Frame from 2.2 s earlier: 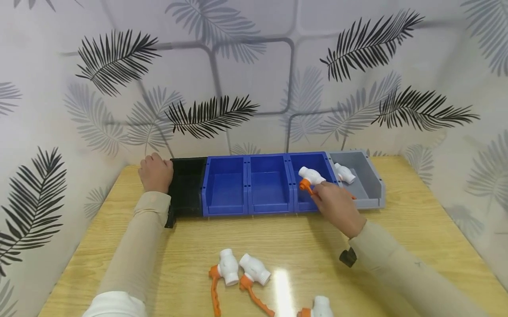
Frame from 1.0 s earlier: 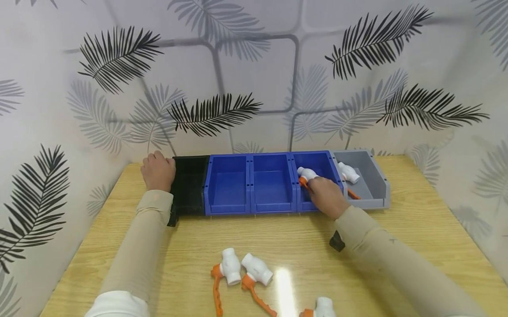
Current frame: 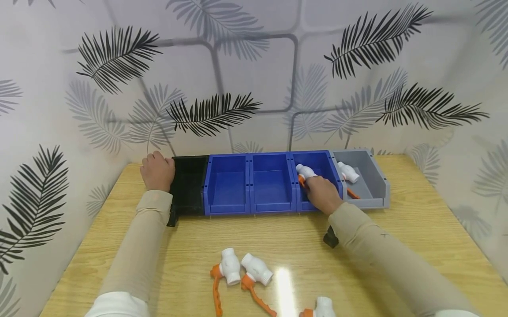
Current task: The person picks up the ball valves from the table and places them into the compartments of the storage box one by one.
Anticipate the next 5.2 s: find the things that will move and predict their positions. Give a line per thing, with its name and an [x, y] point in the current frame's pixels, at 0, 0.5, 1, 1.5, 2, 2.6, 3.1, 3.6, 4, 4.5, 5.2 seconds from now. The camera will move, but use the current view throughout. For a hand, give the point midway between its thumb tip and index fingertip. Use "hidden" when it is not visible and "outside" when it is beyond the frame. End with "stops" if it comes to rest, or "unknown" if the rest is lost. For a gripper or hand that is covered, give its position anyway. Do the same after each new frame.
right hand: [302, 186] [303, 187] [303, 187] [303, 187] [303, 187] [303, 187] [303, 187] [304, 188] [303, 187] [303, 186] [308, 200]

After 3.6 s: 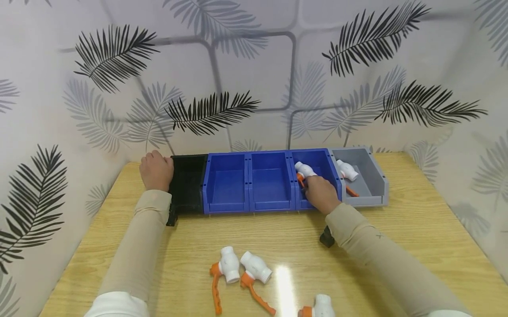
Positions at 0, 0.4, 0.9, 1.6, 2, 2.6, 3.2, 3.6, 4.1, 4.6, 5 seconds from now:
white ball valve with orange handle: [321, 308] [321, 308] [321, 308] [321, 308] [321, 308] [321, 308] [322, 306] [323, 305] [323, 304] [319, 297] [306, 286]
right hand: [302, 186] [302, 186] [301, 184] [307, 198] [308, 228] [303, 283] outside outside outside outside [307, 313]

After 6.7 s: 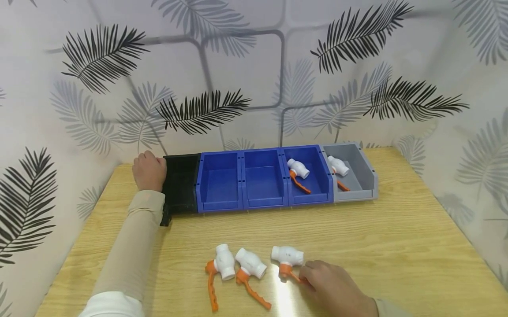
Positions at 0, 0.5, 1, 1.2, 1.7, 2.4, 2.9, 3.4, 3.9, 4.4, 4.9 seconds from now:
white ball valve with orange handle: [287, 259] [287, 255] [288, 250] [287, 244] [288, 223] [278, 197] [268, 182] [261, 171] stops
right hand: [300, 273] [299, 269] [299, 265] [296, 259] [294, 241] [281, 215] [269, 199] [261, 187] [259, 184] stops

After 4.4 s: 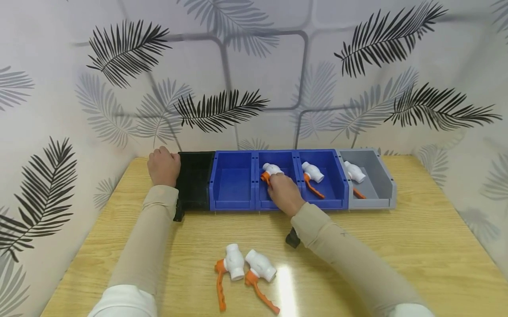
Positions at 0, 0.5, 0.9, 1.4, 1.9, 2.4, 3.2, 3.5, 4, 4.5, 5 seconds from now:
right hand: [270, 184] [271, 184] [272, 185] [272, 186] [271, 186] [271, 186] [272, 185] [271, 186] [296, 172] [351, 158] [374, 159]

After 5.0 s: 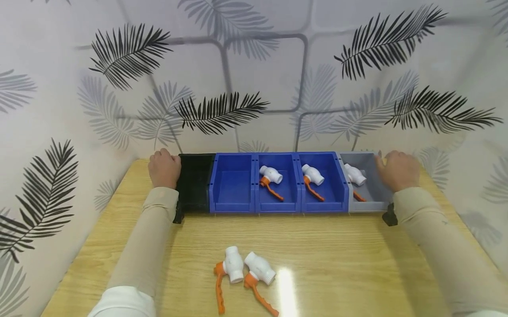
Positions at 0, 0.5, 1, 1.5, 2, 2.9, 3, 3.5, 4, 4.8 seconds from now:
left hand: [177, 158] [177, 158] [177, 158] [178, 158] [179, 157] [214, 202] [219, 213] [235, 256] [245, 273] [255, 286]

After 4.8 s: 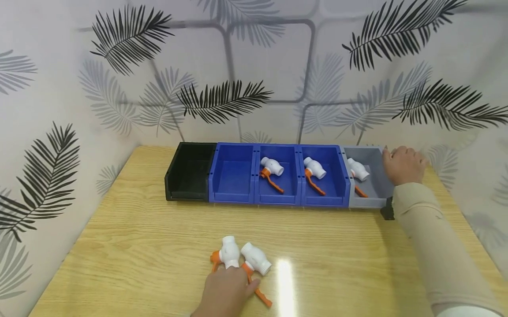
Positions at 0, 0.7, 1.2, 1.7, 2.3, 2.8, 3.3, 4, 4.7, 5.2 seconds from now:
white ball valve with orange handle: [255, 261] [259, 260] [266, 264] [267, 264] [247, 217] [235, 187] [235, 176] [234, 168] stops
left hand: [252, 277] [250, 272] [251, 269] [252, 268] [234, 228] [227, 200] [229, 188] [231, 178] [235, 174] [235, 172]

